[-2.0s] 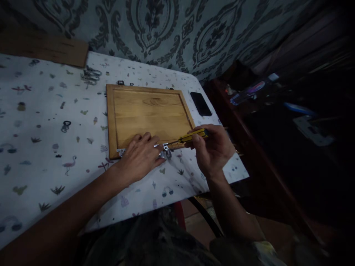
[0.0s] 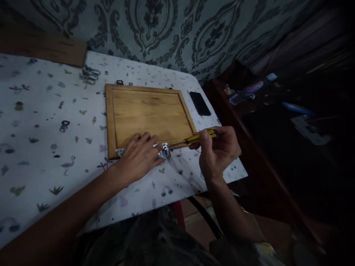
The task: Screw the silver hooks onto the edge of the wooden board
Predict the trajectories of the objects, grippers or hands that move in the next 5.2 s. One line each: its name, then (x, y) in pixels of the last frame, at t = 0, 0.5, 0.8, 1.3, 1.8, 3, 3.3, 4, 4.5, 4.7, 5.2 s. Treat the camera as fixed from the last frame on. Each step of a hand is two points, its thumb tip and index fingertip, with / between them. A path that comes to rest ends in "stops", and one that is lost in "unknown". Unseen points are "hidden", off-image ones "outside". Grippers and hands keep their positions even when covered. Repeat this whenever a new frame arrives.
yellow and black screwdriver: (192, 139) (191, 139) (191, 140) (190, 138) (212, 135) (223, 165) (222, 162) (182, 126) (162, 124) (165, 124) (165, 123)
left hand: (162, 158)/(158, 150) (162, 158)/(158, 150) (162, 158)/(158, 150) (162, 158)/(159, 149) (162, 158)/(159, 148) (168, 155)/(160, 149) (170, 158)/(163, 148) (94, 135)/(97, 133) (82, 103)/(84, 97) (86, 82)/(79, 72) (77, 85)/(81, 85)
right hand: (200, 130)/(205, 135) (196, 131)/(203, 136) (193, 133)/(202, 136) (189, 132)/(201, 137) (233, 126)/(230, 134) (246, 160)/(232, 160) (245, 158)/(230, 158) (193, 126)/(189, 125) (171, 125)/(165, 125) (175, 123)/(170, 123) (181, 120)/(177, 119)

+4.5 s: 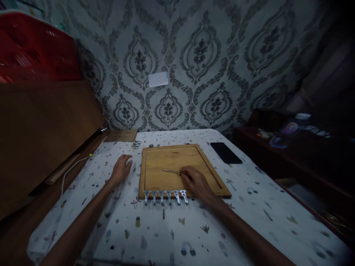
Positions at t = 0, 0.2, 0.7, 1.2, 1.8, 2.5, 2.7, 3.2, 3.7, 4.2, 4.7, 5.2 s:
silver hook: hidden hidden hidden (132, 148) (130, 148) (172, 180) (183, 201) (195, 215) (196, 199) (193, 197) stops
left hand: (131, 160)/(132, 157) (135, 149)/(133, 145) (131, 151)/(132, 151) (130, 150)/(133, 146) (129, 149)/(128, 150) (166, 182)/(165, 180) (174, 200)/(174, 204) (186, 212)/(188, 214) (183, 194)/(188, 195) (184, 195)/(187, 197) (186, 197)/(190, 196) (187, 198)/(188, 198)
right hand: (184, 173)/(181, 174) (187, 172)/(184, 172) (193, 169)/(191, 169) (194, 169)/(193, 169) (193, 169)/(192, 170) (183, 183)/(178, 190) (188, 202)/(186, 205) (199, 220)/(200, 224) (196, 207)/(199, 211) (193, 204)/(195, 208) stops

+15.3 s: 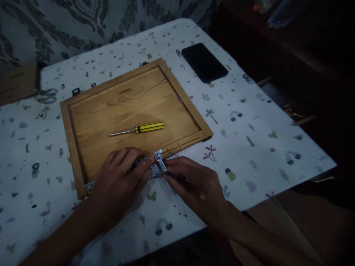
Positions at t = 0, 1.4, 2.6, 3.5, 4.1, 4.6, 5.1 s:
yellow and black screwdriver: (138, 129) (138, 129) (138, 129) (138, 129) (134, 130) (149, 126) (207, 166)
left hand: (146, 168)/(154, 157) (147, 169)/(153, 159) (146, 168)/(154, 158) (146, 168)/(154, 157) (147, 168)/(152, 160) (148, 170)/(150, 163) (148, 172)/(150, 164)
right hand: (166, 174)/(161, 175) (166, 173)/(161, 173) (167, 173)/(162, 174) (174, 169)/(170, 165) (154, 135)/(149, 134) (163, 130)/(165, 128) unknown

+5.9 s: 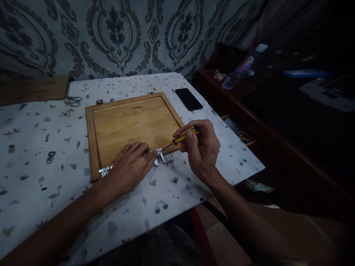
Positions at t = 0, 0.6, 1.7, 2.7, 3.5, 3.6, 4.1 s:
yellow and black screwdriver: (179, 139) (176, 140) (177, 142) hidden (181, 144) (181, 144) (180, 148)
left hand: (155, 159)/(154, 157) (155, 160)/(156, 156) (155, 162)/(152, 155) (144, 157)/(139, 149) (52, 126)/(58, 118) (59, 123)/(59, 115) (61, 124)/(55, 117)

